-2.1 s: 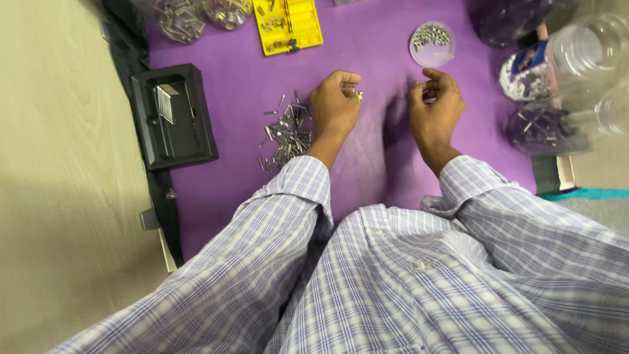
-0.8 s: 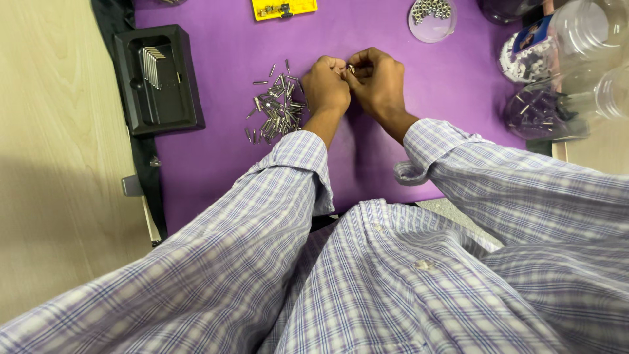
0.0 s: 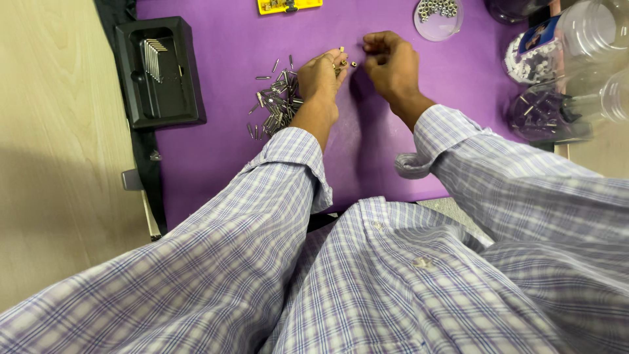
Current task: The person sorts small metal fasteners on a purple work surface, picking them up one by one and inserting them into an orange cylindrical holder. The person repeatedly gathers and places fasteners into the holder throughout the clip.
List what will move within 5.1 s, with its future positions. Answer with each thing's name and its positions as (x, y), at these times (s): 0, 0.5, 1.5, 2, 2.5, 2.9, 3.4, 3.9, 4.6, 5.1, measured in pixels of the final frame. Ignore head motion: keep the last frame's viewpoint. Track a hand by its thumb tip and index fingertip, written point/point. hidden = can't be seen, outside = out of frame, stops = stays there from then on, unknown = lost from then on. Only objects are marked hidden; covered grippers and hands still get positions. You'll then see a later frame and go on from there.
small brass fastener: (353, 65) (337, 62) (290, 4) hidden hidden hidden hidden hidden hidden hidden
left hand: (335, 53)/(341, 50) (331, 66)/(328, 62) outside (266, 2)/outside (267, 20)/(272, 7) (265, 20)/(267, 3) (270, 22)/(271, 9) (258, 16)/(269, 1) (254, 93)/(246, 84) (291, 126)/(239, 97)
right hand: (371, 59)/(365, 36) (339, 62)/(336, 49) outside outside (292, 16)/(291, 2) (291, 20)/(290, 5) (293, 12)/(293, 6) (293, 15)/(291, 0) (358, 101)/(353, 93) (330, 138)/(336, 85)

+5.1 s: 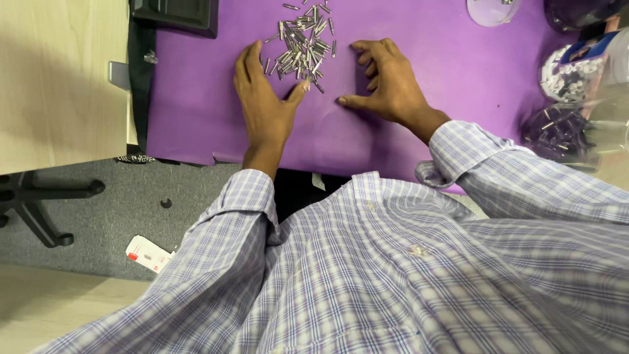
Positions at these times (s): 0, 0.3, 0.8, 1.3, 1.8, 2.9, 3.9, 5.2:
orange cylindrical holder: outside outside outside outside outside (366, 16) stops
pile of silver metal pins: (303, 45) (307, 57) (308, 44) outside outside hidden (298, 3) (291, 37)
left hand: (304, 84)/(255, 43) (313, 101)/(286, 66) (326, 80)/(292, 52) (323, 76)/(301, 37) (321, 74)/(302, 38) (345, 83)/(325, 44) (298, 56)/(295, 50) (304, 83)/(300, 58)
right hand: (342, 103)/(355, 47) (319, 116)/(341, 54) (328, 104)/(341, 48) outside outside (393, 81)/(407, 52) (323, 103)/(316, 95) (341, 80)/(343, 63)

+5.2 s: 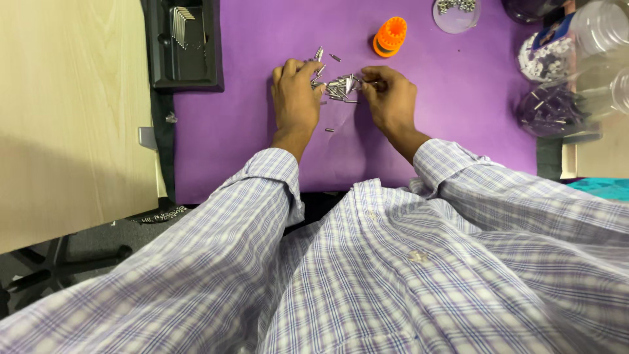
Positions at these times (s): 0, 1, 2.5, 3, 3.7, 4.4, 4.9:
pile of silver metal pins: (334, 85) (344, 99) (325, 77) (325, 77) (325, 77) (336, 88) (333, 107)
short dark metal fastener: hidden hidden (380, 74) (387, 31) hidden hidden hidden
left hand: (323, 92)/(320, 66) (352, 101)/(344, 78) (369, 82)/(367, 76) (396, 33)/(390, 22) (305, 76)/(300, 52) (344, 120)/(301, 70) (345, 135)/(299, 67)
right hand: (362, 88)/(364, 70) (381, 112)/(379, 95) (382, 77)/(381, 73) (389, 3)/(393, 5) (356, 69)/(343, 56) (350, 109)/(361, 68) (334, 98)/(343, 42)

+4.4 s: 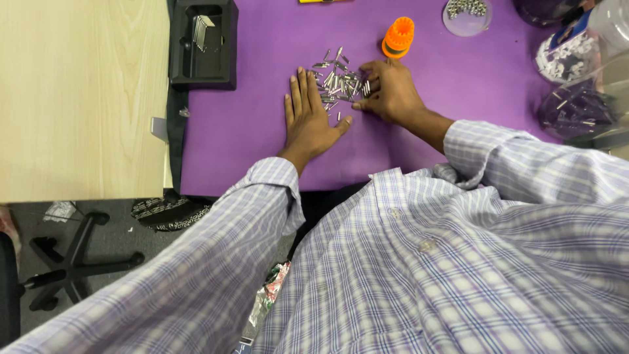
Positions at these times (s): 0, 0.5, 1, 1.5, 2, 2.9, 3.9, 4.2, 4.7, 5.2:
pile of silver metal pins: (340, 84) (338, 102) (337, 108) (348, 102) (346, 92) (368, 91) (368, 91) (368, 91) (335, 86) (339, 87)
left hand: (349, 121)/(305, 73) (350, 136)/(303, 70) (326, 130)/(305, 84) (320, 121)/(315, 90) (330, 119)/(326, 110) (406, 16)/(400, 4) outside (312, 83)/(306, 71) (327, 113)/(311, 77) (324, 108)/(309, 78)
right hand: (355, 110)/(364, 68) (339, 99)/(346, 43) (349, 105)/(321, 70) (354, 135)/(352, 65) (354, 120)/(353, 82) (436, 20)/(419, 5) outside (375, 89)/(357, 63) (350, 120)/(337, 66) (360, 103)/(363, 83)

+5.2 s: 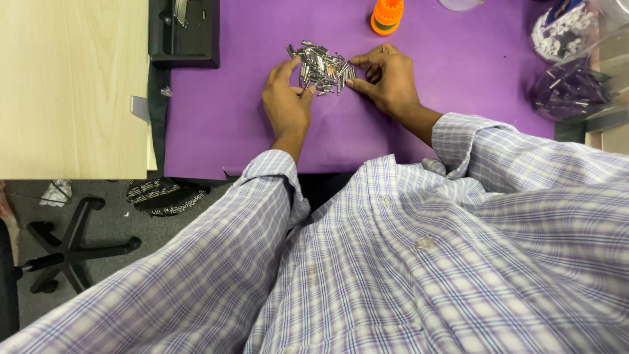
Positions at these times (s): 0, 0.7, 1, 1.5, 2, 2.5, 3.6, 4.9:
pile of silver metal pins: (323, 69) (340, 81) stops
thin silver pin: hidden hidden (381, 69) (395, 75) (393, 85) (405, 33) (399, 70) (399, 63)
left hand: (313, 91)/(296, 59) (314, 86)/(310, 78) (353, 82)/(351, 65) (355, 88)/(354, 74) (362, 87)/(356, 80) (401, 29)/(394, 22) (314, 75)/(318, 59) (386, 62)/(388, 46)
right hand: (350, 85)/(353, 63) (372, 71)/(371, 62) (387, 66)/(382, 60) (404, 71)/(402, 66) (400, 86)/(404, 79) (415, 43)/(408, 38) (401, 78)/(400, 78) (407, 69)/(404, 69)

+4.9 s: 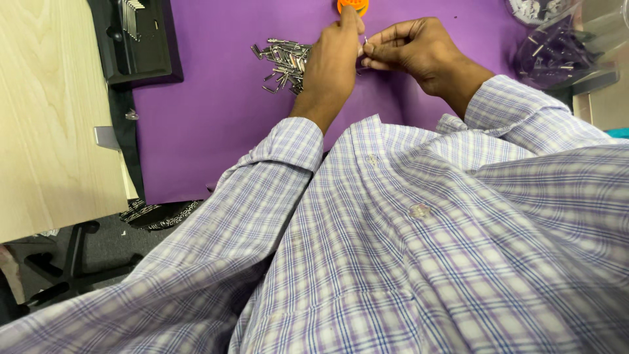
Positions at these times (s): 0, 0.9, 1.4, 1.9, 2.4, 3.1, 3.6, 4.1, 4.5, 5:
orange cylindrical holder: (353, 5) (353, 5) (353, 5) (353, 5) (353, 5) (353, 5) (353, 5) (353, 5) (353, 5) outside
thin silver pin: (366, 40) (367, 21) (361, 40) (363, 49) (362, 53) (358, 57) (341, 25) (357, 12) outside outside
small silver pin: hidden hidden hidden hidden hidden hidden (336, 29) (353, 12) hidden hidden
left hand: (354, 42)/(354, 25) (362, 27)/(336, 8) (343, 37)/(326, 20) (300, 86)/(297, 67) (284, 82)/(281, 57) (304, 96)/(296, 85) (337, 38)/(337, 41) (351, 22)/(350, 30) (364, 17)/(345, 5) (372, 25)/outside
right hand: (374, 45)/(371, 46) (374, 27)/(365, 29) (368, 47)/(365, 48) (367, 57)/(365, 59) (367, 60)/(365, 63) (362, 62)/(362, 65) (348, 36)/(342, 37) (361, 23)/(356, 20) (382, 5)/(381, 9) outside

